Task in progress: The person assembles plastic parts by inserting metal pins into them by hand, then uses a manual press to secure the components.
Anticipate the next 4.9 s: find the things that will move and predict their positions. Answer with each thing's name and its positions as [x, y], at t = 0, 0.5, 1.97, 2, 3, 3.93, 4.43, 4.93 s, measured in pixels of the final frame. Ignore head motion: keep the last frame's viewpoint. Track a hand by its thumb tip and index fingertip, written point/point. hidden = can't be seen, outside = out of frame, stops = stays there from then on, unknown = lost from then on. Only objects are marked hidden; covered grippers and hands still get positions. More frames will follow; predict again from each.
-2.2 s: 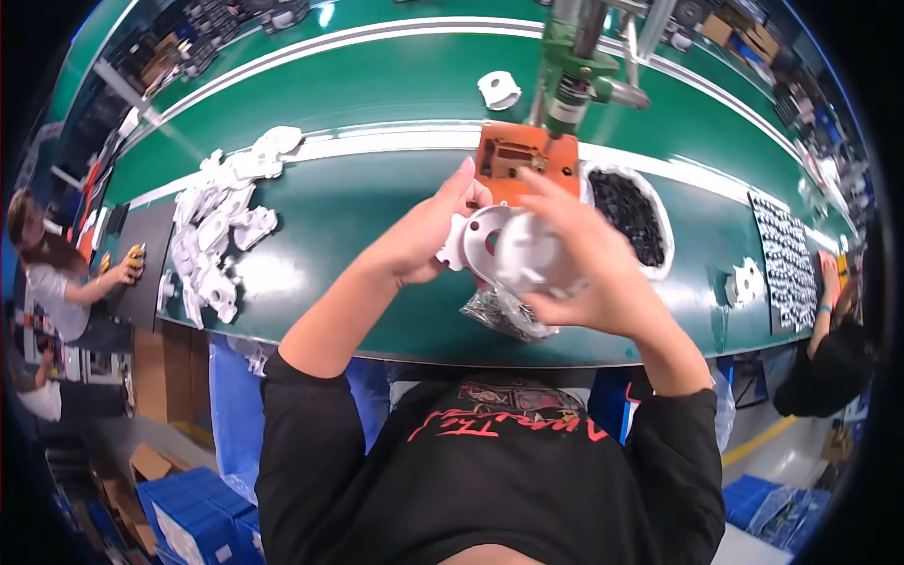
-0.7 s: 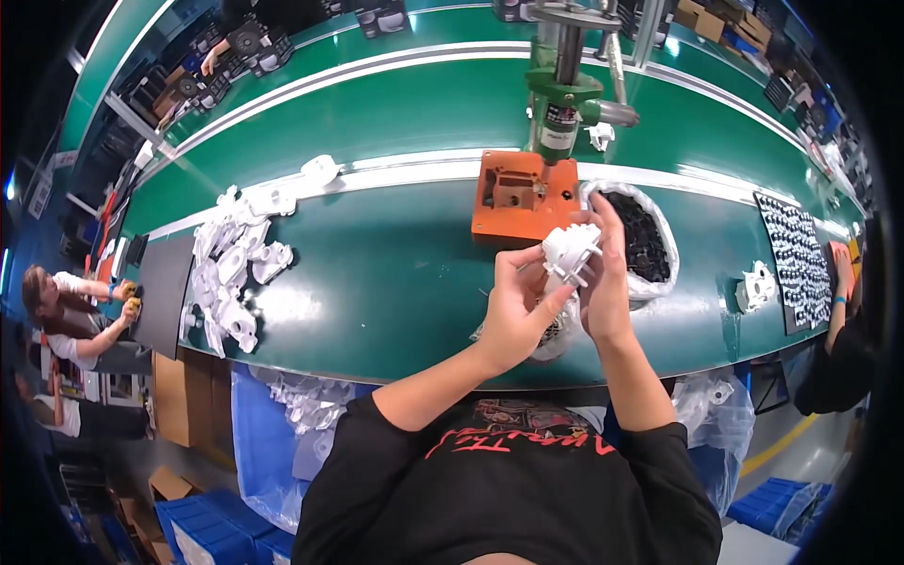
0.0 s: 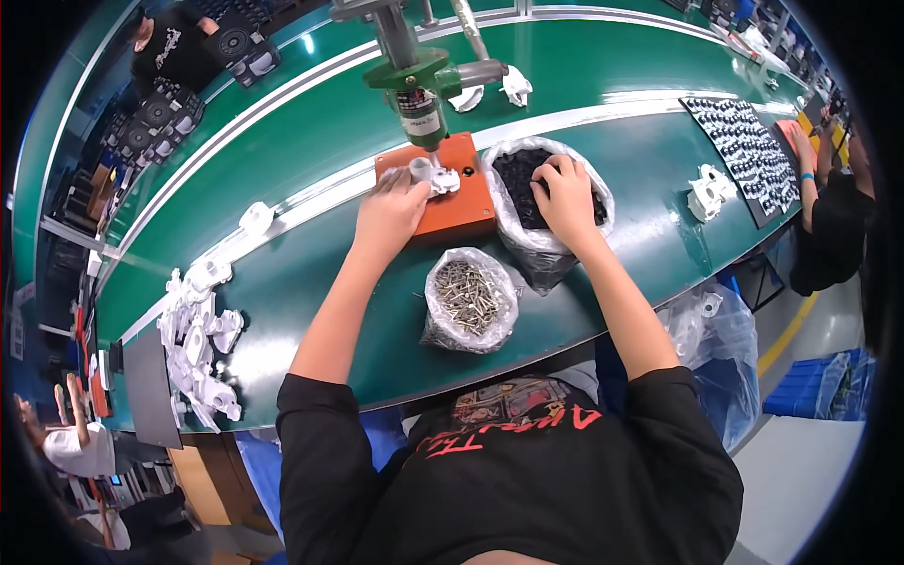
white plastic housing: [418, 175] [397, 183] [340, 211] [340, 210] [325, 214] [320, 210] [320, 198] [320, 178]
white plastic cover: [445, 181] [424, 187] [368, 213] [368, 213] [353, 217] [348, 213] [348, 203] [344, 182]
metal press lever: [470, 31] [470, 31] [470, 31] [470, 31] [470, 31] [470, 31] [485, 27] [503, 113]
small black plastic piece: hidden [525, 167] [395, 186] stops
small metal pin: hidden hidden [449, 294] [449, 294] [448, 170] hidden hidden hidden
left hand: [416, 195]/[414, 192] [429, 203]/[422, 193] [435, 206]/[423, 191] stops
right hand: [537, 184]/[539, 178] [532, 168]/[533, 162] [462, 289]/[452, 280] [462, 293]/[453, 284] [450, 169]/[460, 166] [480, 178]/[470, 152] outside [701, 240]/[715, 203]

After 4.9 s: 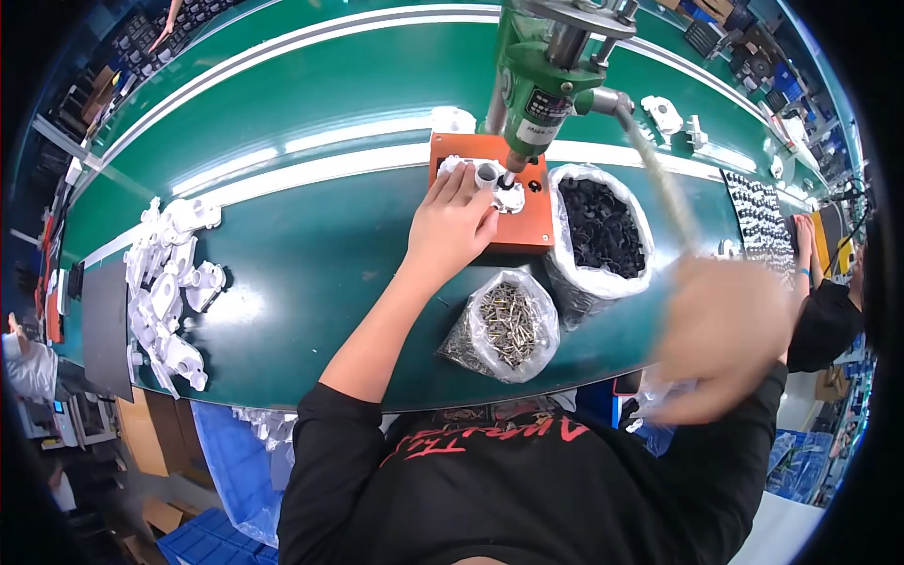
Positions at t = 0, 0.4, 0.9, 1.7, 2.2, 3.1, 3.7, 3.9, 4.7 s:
white plastic housing: [482, 178] [517, 194] [548, 187] [514, 121] stops
white plastic cover: [508, 198] [543, 210] [554, 191] [523, 99] stops
white plastic housing: [452, 121] [452, 121] [452, 121] [450, 108] [449, 100] [572, 286] [537, 178] [533, 183] [521, 180]
white plastic cover: [747, 320] [747, 320] [747, 320] [736, 301] [712, 256] [592, 282] [561, 197] [552, 204] [547, 205]
metal press lever: [660, 177] [700, 202] [668, 71] stops
small black plastic piece: hidden hidden hidden hidden hidden hidden hidden [627, 240] [551, 182]
left hand: [528, 215]/[525, 197] [529, 206]/[519, 172] [525, 186]/[516, 141] [521, 112]/[522, 112] [452, 106]/[445, 95] [552, 314]/[535, 271] [522, 201]/[517, 187] [518, 204]/[520, 189] [539, 225]/[527, 195]
right hand: [750, 393]/[775, 367] [806, 316]/[740, 243] [691, 101]/[649, 102] [727, 294]/[736, 286] [688, 279]/[716, 235] [569, 320]/[593, 254] [624, 245]/[630, 240] [626, 241]/[630, 238] [555, 177]/[559, 175]

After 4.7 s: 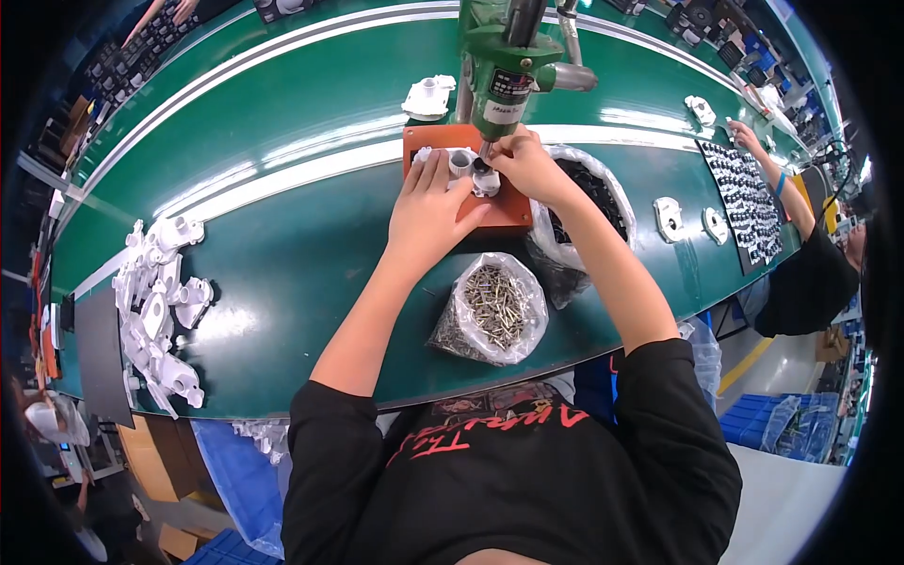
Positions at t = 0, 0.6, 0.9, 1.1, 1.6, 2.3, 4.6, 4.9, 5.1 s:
white plastic housing: [455, 165] [458, 164] [455, 167] [457, 166] [450, 167] [450, 167] [436, 170] [454, 167] [467, 164]
white plastic cover: [486, 182] [486, 182] [478, 184] [480, 185] [466, 189] [466, 188] [460, 185] [483, 181] [500, 180]
metal press lever: [569, 34] [569, 34] [569, 34] [569, 34] [569, 34] [569, 34] [616, 134] [578, 30] [574, 34]
small metal pin: hidden hidden hidden hidden [491, 291] [515, 163] hidden hidden hidden
left hand: [481, 207]/[462, 181] [485, 207]/[468, 180] [486, 206]/[466, 181] [487, 206]/[468, 180] [488, 206]/[469, 175] [488, 205]/[471, 175] [486, 225]/[452, 176] [488, 213]/[445, 158] [469, 195]/[438, 147]
right hand: [485, 157]/[487, 156] [491, 154]/[501, 143] [507, 274]/[506, 264] [511, 303]/[504, 293] [507, 306]/[503, 299] [527, 162]/[530, 164] [704, 208]/[709, 203] outside [628, 37]/[584, 39]

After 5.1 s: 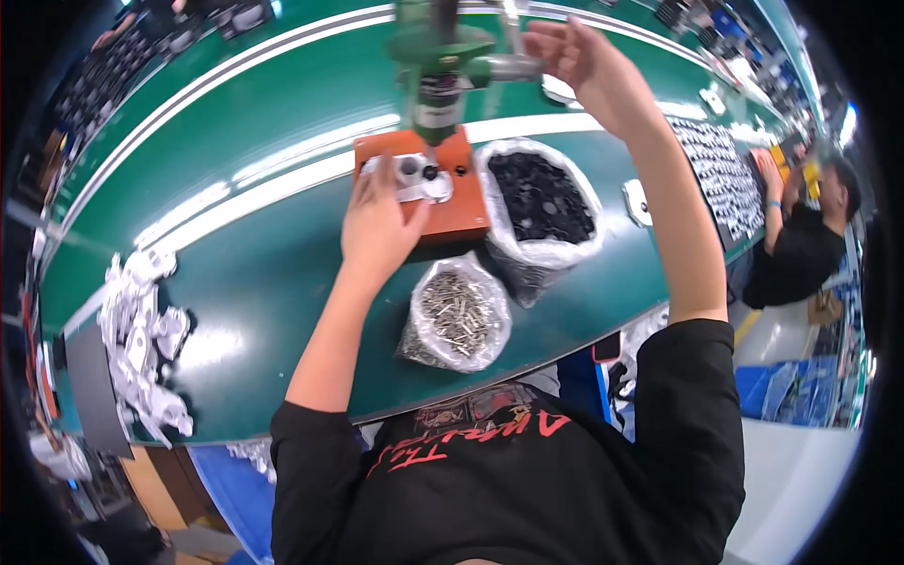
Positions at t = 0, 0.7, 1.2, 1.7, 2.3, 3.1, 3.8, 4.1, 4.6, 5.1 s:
white plastic housing: [405, 174] [422, 179] [414, 161] [271, 145] [479, 97] stops
white plastic cover: [438, 186] [450, 179] [407, 141] [282, 117] [265, 127] stops
white plastic housing: hidden hidden hidden hidden [125, 329] [419, 343] [437, 341] [448, 347] [453, 356] [451, 360]
white plastic cover: [637, 202] [625, 206] [624, 205] [628, 204] [635, 214] [434, 398] [468, 377] [478, 377] stops
small black plastic piece: [429, 172] [412, 164] [362, 137] hidden hidden hidden hidden hidden hidden hidden
left hand: [422, 200]/[387, 155] [415, 190]/[399, 147] [357, 148]/[352, 130] [289, 137]/[271, 123] [143, 329]/[121, 319] [397, 302]/[422, 288] [395, 279]/[476, 286] [413, 280]/[495, 291] [422, 283]/[501, 298] [415, 284]/[497, 299]
right hand: [573, 17]/[527, 25] [613, 210]/[629, 185] [610, 209]/[633, 188] [613, 204]/[643, 183] [656, 216]/[644, 197] [479, 389]/[438, 361] [504, 367]/[492, 319] [516, 389]/[492, 340] [520, 397]/[492, 358] [510, 394]/[477, 353]

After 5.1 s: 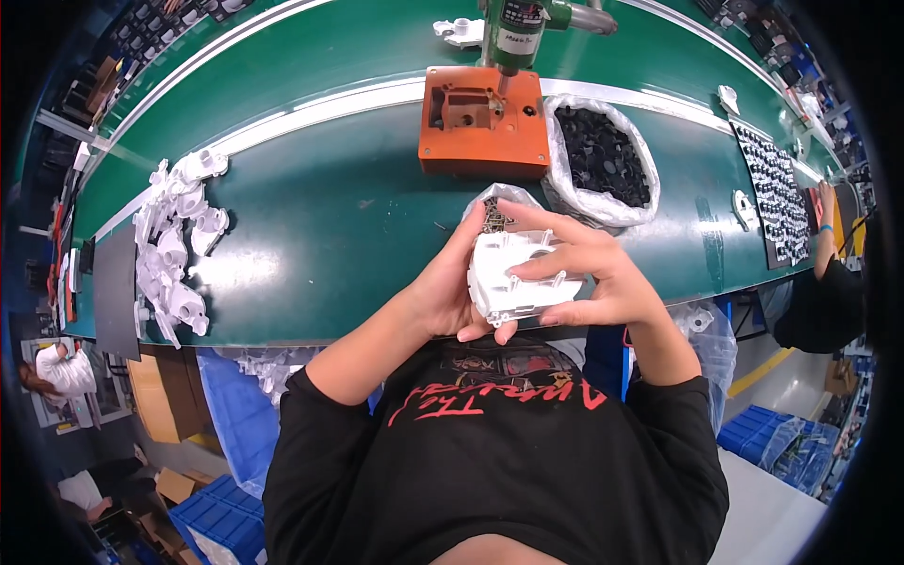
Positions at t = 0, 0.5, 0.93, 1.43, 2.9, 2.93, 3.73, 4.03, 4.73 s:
white plastic housing: [490, 278] [502, 275] [463, 104] [471, 101] stops
white plastic cover: [520, 275] [514, 271] [493, 112] [499, 118] [506, 125] stops
small black plastic piece: hidden hidden hidden [582, 130] [502, 110] stops
small metal pin: hidden hidden hidden hidden hidden hidden hidden [508, 254] [532, 181]
left hand: [468, 199]/[547, 231] [490, 258]/[509, 239] [449, 127]/[453, 117] [471, 124]/[465, 116] [504, 172]/[484, 121] stops
right hand: [544, 324]/[520, 271] [536, 308]/[513, 284] [604, 154]/[607, 147] [584, 132]/[586, 130] [501, 106]/[510, 99] [502, 108]/[512, 101] [518, 263]/[515, 250] [518, 261]/[521, 256] [539, 184]/[539, 180]

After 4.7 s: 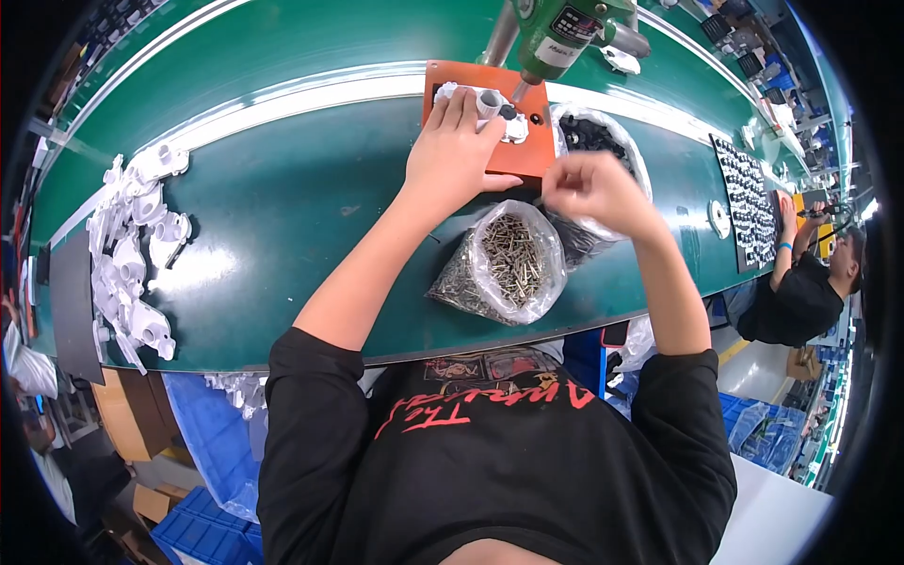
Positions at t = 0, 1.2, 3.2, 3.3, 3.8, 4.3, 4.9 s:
white plastic housing: [483, 106] [488, 106] [492, 106] [497, 106] [487, 104] [468, 97] [373, 29]
white plastic cover: [514, 129] [519, 130] [519, 130] [525, 132] [512, 127] [493, 120] [380, 13]
metal press lever: [637, 19] [637, 19] [725, 72] [736, 98] [667, 144] [645, 18] outside
small black plastic piece: [507, 112] [507, 112] [507, 112] [507, 112] [507, 112] [507, 112] [366, 18]
small metal pin: [544, 196] [519, 108] hidden hidden hidden hidden hidden
left hand: [509, 178]/[491, 124] [513, 179]/[495, 127] [506, 186]/[500, 130] [505, 187]/[500, 130] [500, 178]/[489, 120] [471, 113]/[469, 73] [371, 37]/[354, 31]
right hand: [551, 200]/[550, 196] [517, 105]/[521, 101] [131, 361]/[157, 313] [131, 361]/[157, 313] [605, 309]/[619, 284] outside [696, 209]/[709, 209]

